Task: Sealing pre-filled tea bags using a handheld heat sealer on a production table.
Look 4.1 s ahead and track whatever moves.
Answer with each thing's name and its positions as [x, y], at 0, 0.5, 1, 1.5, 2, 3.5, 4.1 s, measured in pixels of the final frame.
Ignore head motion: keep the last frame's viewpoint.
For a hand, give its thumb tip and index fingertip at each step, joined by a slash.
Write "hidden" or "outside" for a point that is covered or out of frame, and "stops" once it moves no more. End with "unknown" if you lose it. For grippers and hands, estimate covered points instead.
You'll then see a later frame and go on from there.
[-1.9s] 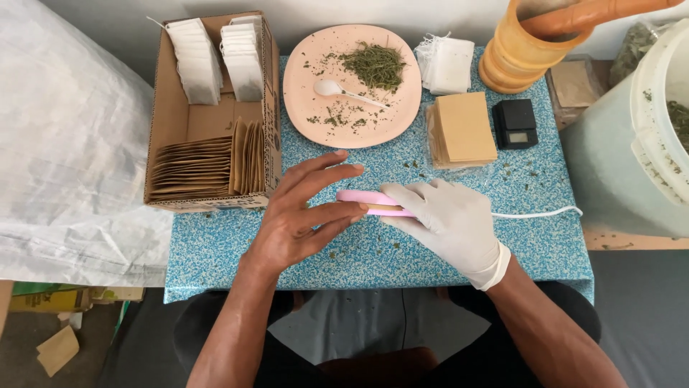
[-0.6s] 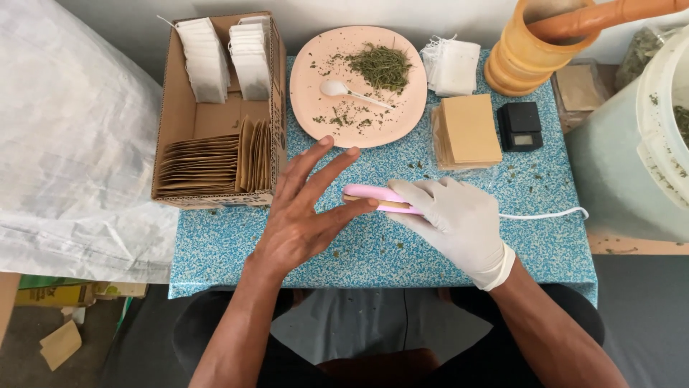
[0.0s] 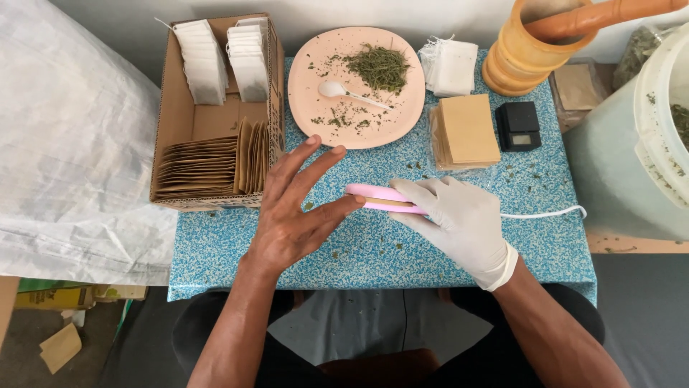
pink handheld heat sealer: [389, 196] [401, 187] [398, 192] stops
brown paper pouch: [381, 202] [374, 205] [369, 216] [371, 218] [370, 218] [370, 220] [368, 224]
left hand: [354, 205]/[364, 194] [367, 212]/[365, 166] [362, 200]/[369, 207] [362, 198]/[367, 210] [364, 197]/[367, 214] [367, 198]/[373, 210] [371, 198]/[378, 208]
right hand: [390, 208]/[391, 182] [408, 198]/[404, 175] [400, 204]/[400, 185] stops

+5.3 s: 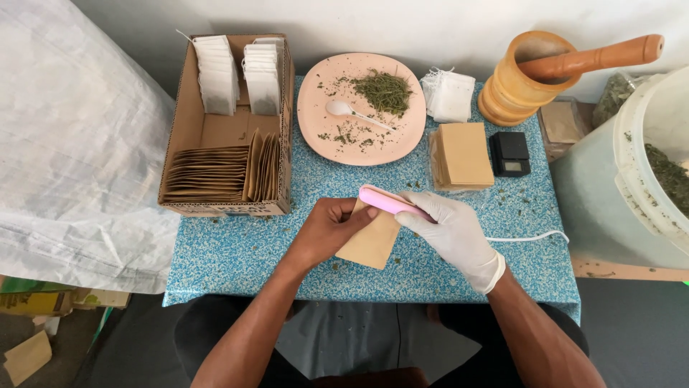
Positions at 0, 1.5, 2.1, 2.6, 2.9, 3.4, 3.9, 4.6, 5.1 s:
pink handheld heat sealer: [397, 205] [396, 204] [397, 202] [396, 203] [396, 202] [396, 202] [396, 202] [395, 201] [441, 167]
brown paper pouch: [370, 235] [371, 233] [371, 232] [370, 233] [370, 233] [370, 233] [370, 233] [369, 231] [367, 217]
left hand: [377, 211]/[384, 219] [377, 211]/[382, 217] [377, 209]/[382, 217] [378, 210]/[383, 217] [377, 211]/[382, 217] [376, 210]/[381, 219] [377, 209]/[382, 217] [374, 209]/[379, 218] [363, 204]/[374, 204]
right hand: [400, 214]/[399, 195] [399, 214]/[399, 196] [399, 214]/[398, 196] [399, 214]/[398, 196] [400, 212]/[398, 194] [399, 213]/[397, 194] [400, 212]/[398, 194] [397, 212]/[397, 191] [438, 183]/[446, 155]

